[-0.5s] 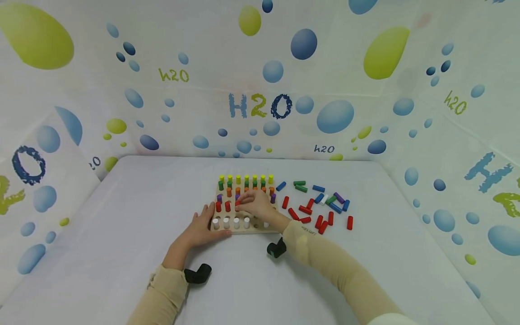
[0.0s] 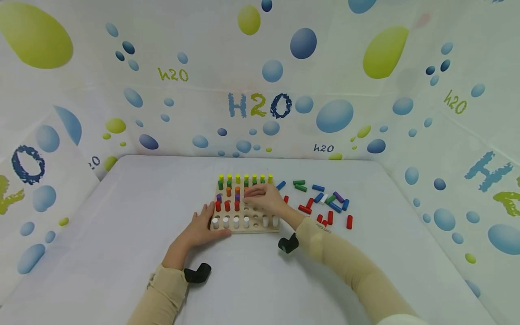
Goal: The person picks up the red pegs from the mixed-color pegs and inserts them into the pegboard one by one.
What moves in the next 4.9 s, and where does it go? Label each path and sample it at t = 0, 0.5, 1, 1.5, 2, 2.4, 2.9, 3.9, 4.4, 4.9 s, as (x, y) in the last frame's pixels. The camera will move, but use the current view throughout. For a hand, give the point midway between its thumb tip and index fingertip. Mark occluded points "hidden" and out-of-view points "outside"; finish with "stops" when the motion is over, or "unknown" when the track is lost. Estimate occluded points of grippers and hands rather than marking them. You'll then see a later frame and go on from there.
right hand: (238, 196) (253, 191) (273, 187) (283, 187) (282, 194) (277, 201) (278, 206) (278, 200) (281, 191) (277, 188)

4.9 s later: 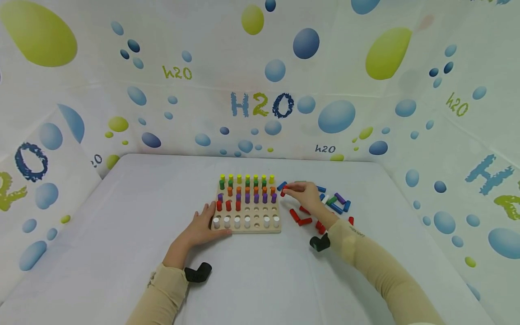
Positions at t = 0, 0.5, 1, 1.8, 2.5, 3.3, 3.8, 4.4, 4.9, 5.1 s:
red peg: (284, 191) (278, 190) (266, 193) (248, 198) (247, 205) stops
right hand: (279, 188) (272, 186) (260, 189) (244, 196) (242, 200) (242, 204) (248, 199) (271, 191) (286, 192) (290, 192)

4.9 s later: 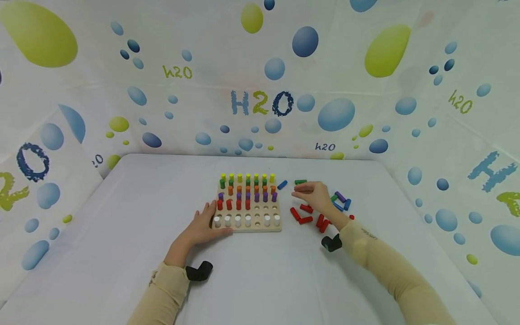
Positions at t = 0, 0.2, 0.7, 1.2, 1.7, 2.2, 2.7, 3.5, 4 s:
red peg: (306, 209) (306, 209) (306, 209) (306, 209) (307, 209) (307, 210) (306, 206) (303, 197) (294, 193)
right hand: (287, 190) (291, 191) (296, 193) (295, 201) (294, 207) (296, 209) (295, 208) (294, 193) (287, 188)

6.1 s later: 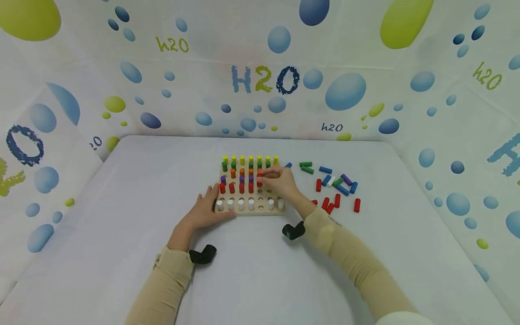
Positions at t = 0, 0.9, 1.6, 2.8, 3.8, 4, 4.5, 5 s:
right hand: (253, 177) (254, 184) (256, 184) (290, 177) (309, 177) (311, 178) (312, 181) (310, 186)

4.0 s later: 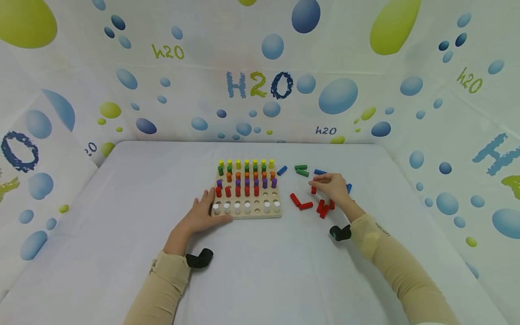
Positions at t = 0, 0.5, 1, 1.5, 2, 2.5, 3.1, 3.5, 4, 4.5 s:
red peg: (314, 189) (316, 188) (311, 186) (309, 185) (310, 183) (309, 179) (303, 180) (294, 181) (280, 184) (269, 187)
right hand: (305, 180) (306, 183) (305, 188) (301, 187) (301, 179) (303, 175) (298, 174) (289, 175) (275, 179) (263, 183)

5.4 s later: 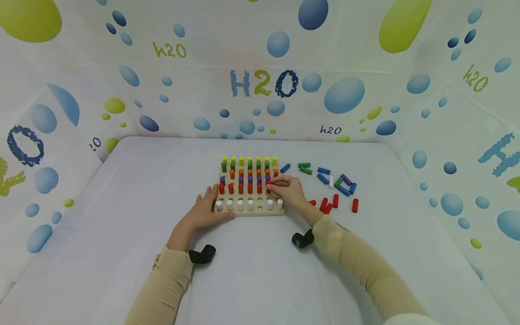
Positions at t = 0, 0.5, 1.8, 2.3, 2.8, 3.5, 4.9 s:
right hand: (263, 184) (263, 185) (288, 181) (299, 184) (302, 188) (298, 204) (298, 198)

